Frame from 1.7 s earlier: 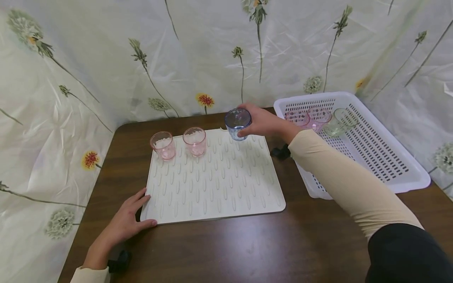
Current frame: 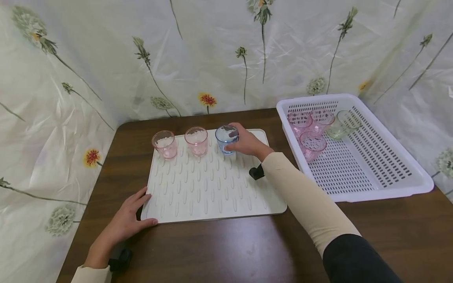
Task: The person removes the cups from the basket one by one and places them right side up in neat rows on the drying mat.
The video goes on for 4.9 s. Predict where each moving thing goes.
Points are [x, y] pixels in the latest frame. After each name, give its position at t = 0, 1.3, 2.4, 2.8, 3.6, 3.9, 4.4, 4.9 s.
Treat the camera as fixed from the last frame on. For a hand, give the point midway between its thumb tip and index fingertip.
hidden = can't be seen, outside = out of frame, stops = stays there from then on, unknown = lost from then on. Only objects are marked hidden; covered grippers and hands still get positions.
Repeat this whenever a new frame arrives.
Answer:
right hand: [236, 136] [259, 117] [322, 127] [326, 133] [317, 143] stops

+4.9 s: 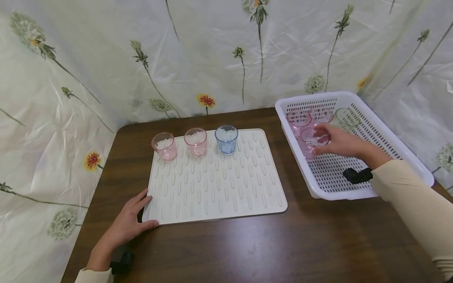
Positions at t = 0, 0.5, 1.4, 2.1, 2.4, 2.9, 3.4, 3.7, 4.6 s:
pink glass cup: [314, 141] [320, 118] [270, 105] [251, 117] [253, 127] [256, 133] stops
right hand: [317, 140] [327, 115] [278, 102] [262, 115] [262, 124] [266, 131] [267, 132] [267, 132] [268, 125]

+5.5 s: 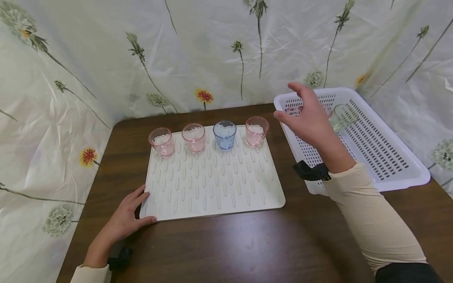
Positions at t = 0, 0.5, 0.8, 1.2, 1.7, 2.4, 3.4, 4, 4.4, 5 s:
green glass cup: [343, 117] [343, 117] [343, 117] [343, 117] [343, 117] [339, 119] [337, 127] [339, 127] [339, 126] [350, 114]
right hand: [290, 99] [328, 96] [347, 101] [356, 103] [358, 108] [350, 115] [347, 121] [345, 122] [345, 121] [356, 109]

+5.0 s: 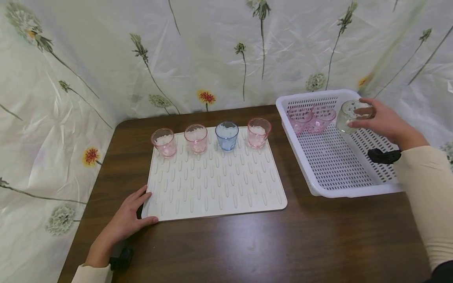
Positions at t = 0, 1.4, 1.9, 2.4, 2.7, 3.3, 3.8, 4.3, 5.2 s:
green glass cup: [353, 116] [309, 103] [284, 113] [256, 126] [238, 136] [203, 153] [190, 159] [181, 164] [172, 168]
right hand: [358, 111] [313, 99] [288, 111] [262, 124] [245, 135] [214, 152] [199, 156] [192, 161] [183, 164]

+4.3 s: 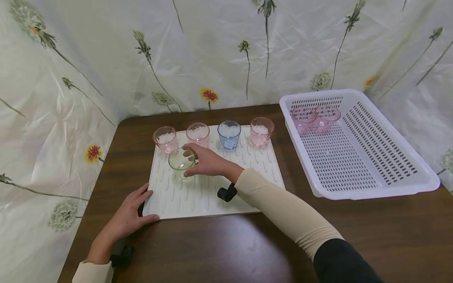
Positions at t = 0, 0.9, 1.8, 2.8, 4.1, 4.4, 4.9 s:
green glass cup: [183, 163] [174, 167] stops
right hand: [194, 160] [185, 162] [187, 161] [231, 158] [361, 87] [363, 88] [353, 96]

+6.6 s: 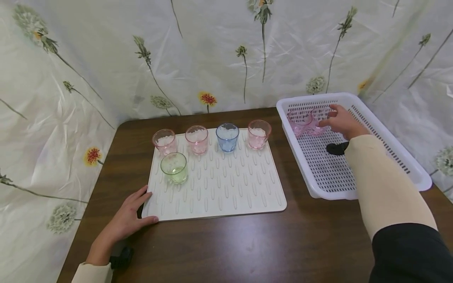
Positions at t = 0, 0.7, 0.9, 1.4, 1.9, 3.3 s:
pink glass cup: [320, 121] [319, 121] [319, 121] [325, 116] [337, 103] [330, 100]
right hand: [329, 115] [326, 115] [325, 116] [331, 112] [344, 99] [335, 97]

